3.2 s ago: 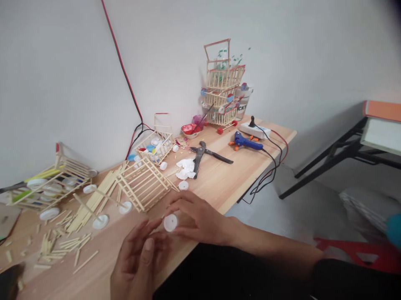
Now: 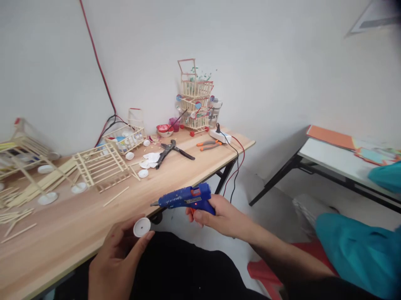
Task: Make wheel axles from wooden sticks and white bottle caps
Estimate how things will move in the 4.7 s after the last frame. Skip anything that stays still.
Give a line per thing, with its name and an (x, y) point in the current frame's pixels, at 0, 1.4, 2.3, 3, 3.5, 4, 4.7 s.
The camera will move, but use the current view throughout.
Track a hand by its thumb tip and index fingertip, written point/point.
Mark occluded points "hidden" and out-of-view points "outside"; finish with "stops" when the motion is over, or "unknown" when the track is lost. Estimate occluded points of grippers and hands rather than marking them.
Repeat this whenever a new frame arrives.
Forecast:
blue hot glue gun: (187, 197) (166, 219) (166, 220) (165, 218) (163, 218) (164, 220) (162, 210)
right hand: (189, 215)/(188, 217) (172, 237)/(169, 227) (174, 240)/(173, 229) (176, 233)/(173, 229) (176, 232)/(169, 227) (176, 233)/(178, 230) (171, 225)/(166, 219)

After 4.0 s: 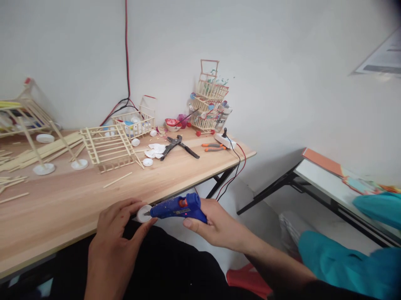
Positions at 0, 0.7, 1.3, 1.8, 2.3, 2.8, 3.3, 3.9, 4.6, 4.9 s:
white bottle cap: (145, 214) (145, 206) (133, 176) (131, 179) stops
blue hot glue gun: (177, 207) (178, 197) (167, 169) (161, 172) (158, 171) stops
left hand: (150, 215)/(145, 205) (150, 208)/(144, 197) (139, 179)/(133, 169) (136, 182)/(130, 171) (135, 183)/(131, 174) stops
right hand: (181, 224)/(181, 222) (180, 214)/(172, 208) (170, 183)/(162, 177) (163, 182)/(161, 179) (160, 181)/(157, 180) (158, 184)/(156, 181) (159, 185)/(158, 184) (157, 184)/(163, 186) (158, 183)/(158, 181) (157, 183)/(156, 180)

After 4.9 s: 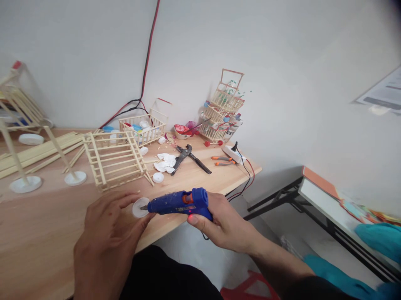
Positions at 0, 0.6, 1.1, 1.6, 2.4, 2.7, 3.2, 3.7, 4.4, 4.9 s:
right hand: (184, 220)/(177, 210) (183, 218)/(177, 209) (185, 221)/(180, 212) (184, 221)/(178, 212) (185, 221)/(180, 211) (184, 220)/(180, 211) (184, 223)/(180, 214) (183, 221)/(182, 216) (185, 225)/(184, 219) (182, 223)/(186, 220)

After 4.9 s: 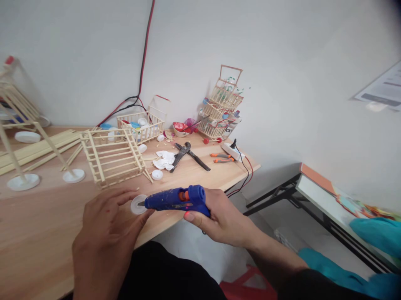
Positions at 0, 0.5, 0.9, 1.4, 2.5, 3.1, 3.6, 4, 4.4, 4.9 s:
blue hot glue gun: (175, 199) (177, 201) (176, 199) (176, 200) (178, 196) (185, 186) (179, 196) stops
right hand: (181, 218)/(185, 215) (183, 219)/(181, 212) (182, 218)/(185, 216) (183, 217)/(178, 211) (184, 214)/(176, 206) (192, 205)/(202, 216) (185, 215)/(183, 212) (182, 215)/(179, 207) (181, 216)/(181, 209) (183, 212)/(182, 208)

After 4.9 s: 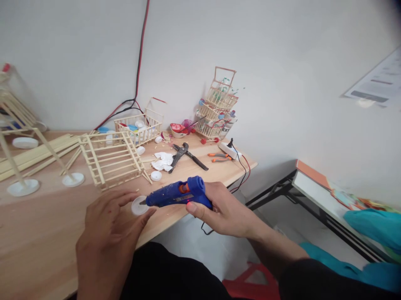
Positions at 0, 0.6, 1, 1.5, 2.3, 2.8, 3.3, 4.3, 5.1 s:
blue hot glue gun: (177, 193) (174, 197) (174, 197) (175, 196) (174, 197) (172, 197) (174, 195) (176, 189) (191, 167)
left hand: (146, 209)/(138, 195) (145, 210)/(138, 196) (145, 209)/(138, 197) (145, 209)/(137, 197) (143, 209)/(137, 198) (145, 209)/(138, 196) (145, 210)/(137, 197) (146, 208)/(137, 197) (138, 207)/(128, 198)
right hand: (183, 210)/(182, 207) (177, 215)/(177, 210) (180, 214)/(182, 211) (179, 213)/(184, 211) (180, 213)/(185, 212) (178, 214)/(181, 212) (179, 212)/(185, 210) (182, 205)/(191, 210) (205, 174)/(188, 190)

